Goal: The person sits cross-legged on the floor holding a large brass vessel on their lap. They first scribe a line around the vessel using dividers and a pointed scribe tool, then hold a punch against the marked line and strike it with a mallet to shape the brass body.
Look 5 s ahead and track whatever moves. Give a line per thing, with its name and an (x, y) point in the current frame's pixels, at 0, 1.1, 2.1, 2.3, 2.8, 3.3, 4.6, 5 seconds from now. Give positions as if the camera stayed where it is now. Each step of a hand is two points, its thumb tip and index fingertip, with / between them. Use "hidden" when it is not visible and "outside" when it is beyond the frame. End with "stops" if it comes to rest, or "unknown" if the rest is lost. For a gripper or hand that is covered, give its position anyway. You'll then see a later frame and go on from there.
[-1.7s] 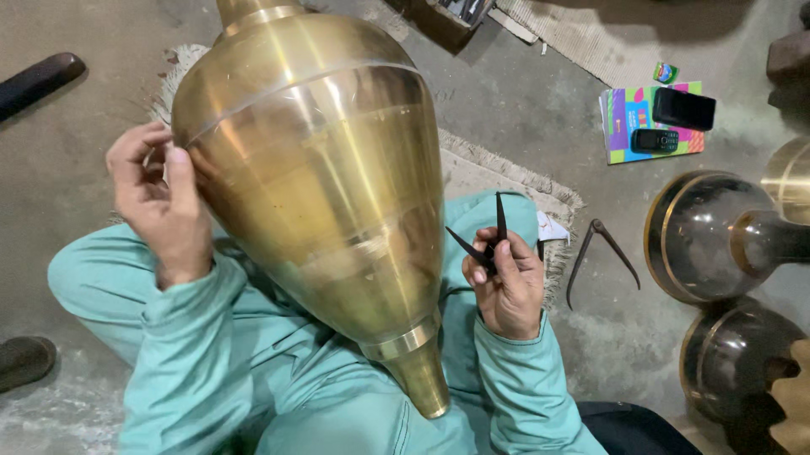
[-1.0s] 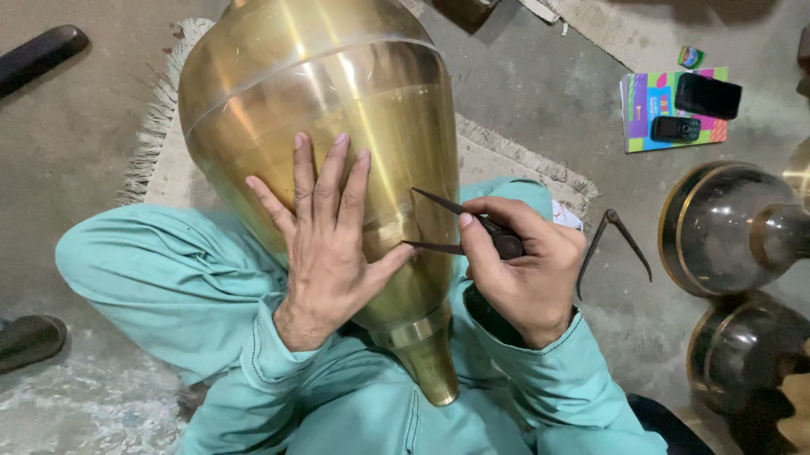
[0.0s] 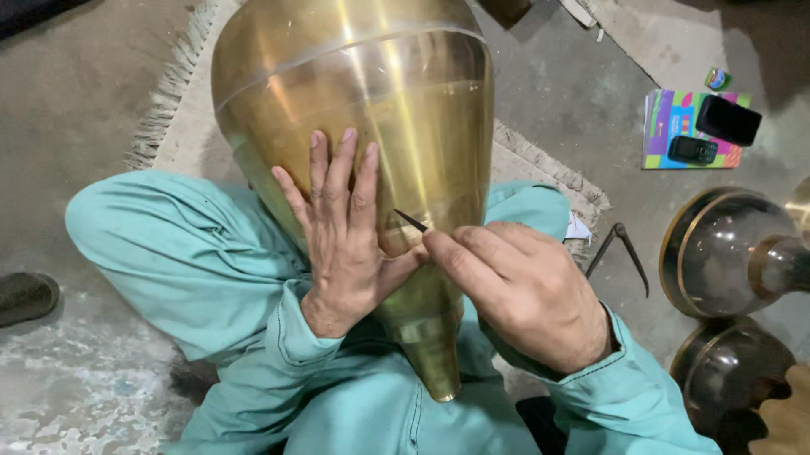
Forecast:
large brass vase: (364, 145) (358, 162) (362, 140) (361, 141) (363, 147) (358, 160) (343, 163) (338, 160)
straight-legged steel dividers: (424, 229) (422, 224) (497, 228) (497, 228) (431, 226) (415, 217) (409, 274) (412, 240)
left hand: (436, 244)/(367, 147) (432, 239)/(360, 149) (433, 245)/(362, 144) (433, 245)/(362, 143) (441, 242)/(369, 146) (440, 235)/(370, 145) (300, 195)/(289, 168) (332, 224)/(313, 192)
right hand: (462, 275)/(436, 233) (448, 248)/(435, 224) (499, 216)/(506, 203) (500, 217)/(509, 203) (471, 264)/(443, 230) (451, 241)/(422, 219) (434, 331)/(392, 282) (450, 271)/(421, 231)

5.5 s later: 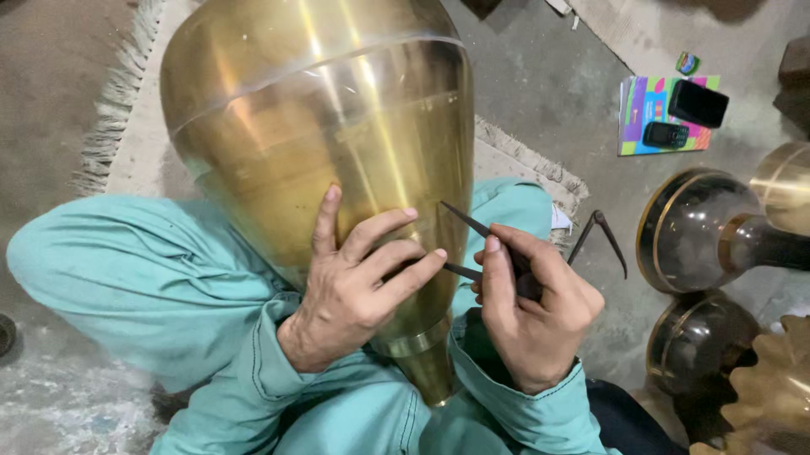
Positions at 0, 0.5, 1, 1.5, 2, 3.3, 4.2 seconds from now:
straight-legged steel dividers: (491, 255) (488, 248) (486, 248) (439, 240) (405, 247) (470, 302) (487, 263)
left hand: (412, 275)/(440, 252) (420, 271)/(444, 248) (417, 271)/(439, 250) (376, 263)/(374, 255) (307, 225)/(306, 226) (418, 283)/(455, 258) (420, 274)/(464, 246)
right hand: (493, 242)/(497, 226) (496, 236)/(501, 222) (494, 235)/(501, 221) (475, 271)/(461, 241) (446, 273)/(409, 250) (460, 326)/(469, 313) (503, 268)/(522, 252)

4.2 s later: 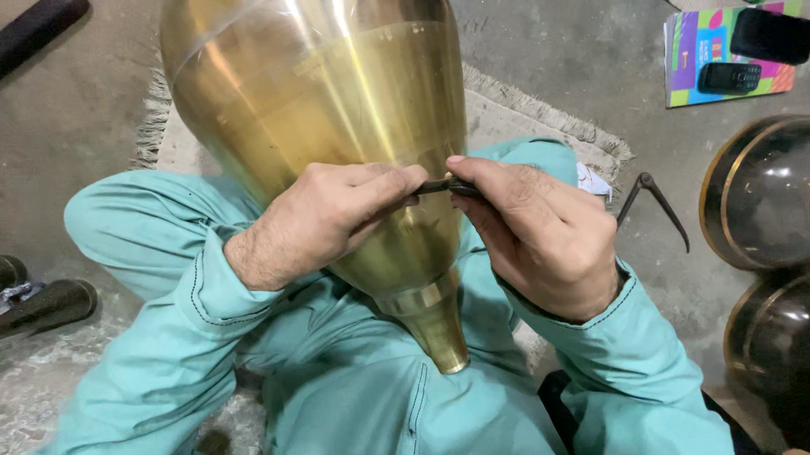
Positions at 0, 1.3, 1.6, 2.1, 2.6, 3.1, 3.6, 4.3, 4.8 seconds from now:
large brass vase: (335, 107) (329, 116) (329, 117) (335, 120) (334, 126) (330, 125) (327, 122) stops
straight-legged steel dividers: (445, 187) (462, 193) (459, 190) (407, 187) (385, 185) (428, 191) (463, 191) stops
left hand: (390, 210)/(425, 174) (407, 236)/(426, 189) (407, 233)/(427, 186) (407, 220)/(405, 190) (396, 230)/(393, 187) (399, 222)/(397, 197) (402, 228)/(419, 191) (393, 225)/(420, 190) (391, 223)/(420, 186)
right hand: (460, 188)/(463, 158) (473, 204)/(486, 202) (467, 193)/(486, 195) (427, 202)/(422, 191) (403, 203)/(387, 189) (443, 180)/(426, 177) (481, 189)/(475, 175) (477, 180)/(472, 173) (479, 181)/(472, 170)

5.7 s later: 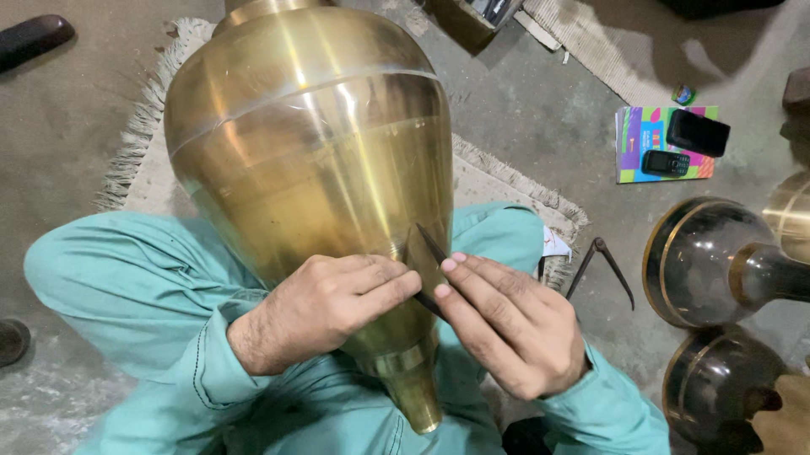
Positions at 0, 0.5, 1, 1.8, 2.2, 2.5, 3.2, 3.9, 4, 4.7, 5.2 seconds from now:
large brass vase: (327, 183) (321, 197) (311, 203) (288, 207) (296, 202) (306, 193) (323, 173) (331, 168) (329, 174) (311, 190) (317, 191)
straight-legged steel dividers: (438, 278) (420, 292) (403, 304) (385, 262) (445, 263) (407, 268) (447, 293) (423, 303) (420, 304) (397, 314) (361, 303)
left hand: (383, 305)/(415, 276) (376, 307)/(402, 286) (383, 300)/(415, 289) (327, 164)/(365, 159) (291, 242)/(301, 238) (369, 296)/(374, 283) (392, 306)/(409, 278) (366, 301)/(388, 278) (371, 302)/(390, 276) (366, 294)/(392, 287) (270, 146)/(294, 105)
right hand: (458, 304)/(452, 280) (368, 336)/(351, 251) (455, 368)/(450, 334) (369, 271)/(398, 256) (430, 231)/(450, 231) (417, 272)/(398, 253) (408, 318)/(442, 274) (345, 324)/(396, 245) (364, 325)/(399, 252) (412, 388)/(419, 349) (405, 326)/(389, 305)

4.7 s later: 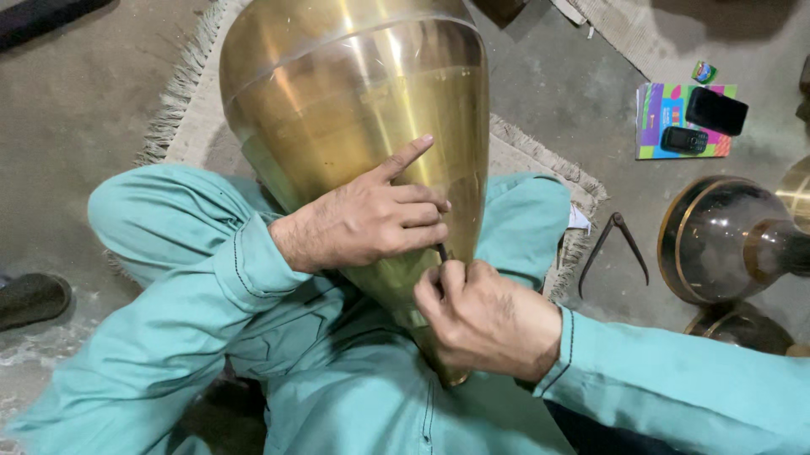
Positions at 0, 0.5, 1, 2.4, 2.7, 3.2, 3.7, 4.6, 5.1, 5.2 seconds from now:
large brass vase: (367, 133) (377, 135) (377, 138) (372, 158) (379, 140) (420, 124) (431, 121) (431, 107) (399, 118) (395, 121)
straight-legged steel dividers: (443, 255) (414, 240) (457, 238) (422, 226) (503, 226) (576, 200) (579, 202) (575, 202) (558, 200) (558, 202)
left hand: (414, 236)/(440, 228) (330, 89)/(358, 46) (337, 93)/(363, 47) (311, 95)/(322, 54) (376, 113)/(360, 37) (471, 71)/outside (490, 54)/outside (477, 27)/outside (397, 52)/outside (387, 55)/outside
right hand: (456, 325)/(463, 290) (456, 261)/(441, 241) (472, 320)/(475, 288) (437, 256)/(422, 243) (511, 222)/(509, 201) (608, 187)/(590, 173) (606, 195)/(590, 176) (600, 200)/(582, 179) (578, 205)/(561, 182) (577, 207)/(562, 184)

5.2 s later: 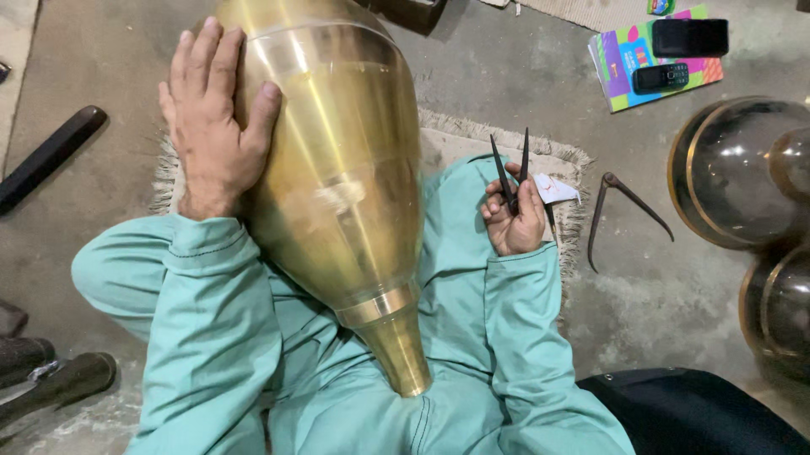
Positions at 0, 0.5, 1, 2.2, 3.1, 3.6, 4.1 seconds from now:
large brass vase: (316, 145) (318, 144) (326, 128) (300, 163) (298, 170) stops
straight-legged steel dividers: (513, 177) (511, 171) (514, 172) (512, 169) (359, 248) (364, 249) (372, 257)
left hand: (277, 91)/(236, 33) (283, 90)/(235, 32) (304, 52)/outside (233, 151)/(174, 110) (359, 220)/(376, 249) (364, 220)/(378, 248) (402, 255)/(379, 262)
right hand: (532, 176)/(512, 159) (532, 169)/(510, 153) (536, 166)/(510, 152) (530, 163)/(506, 153) (391, 281)/(391, 275) stops

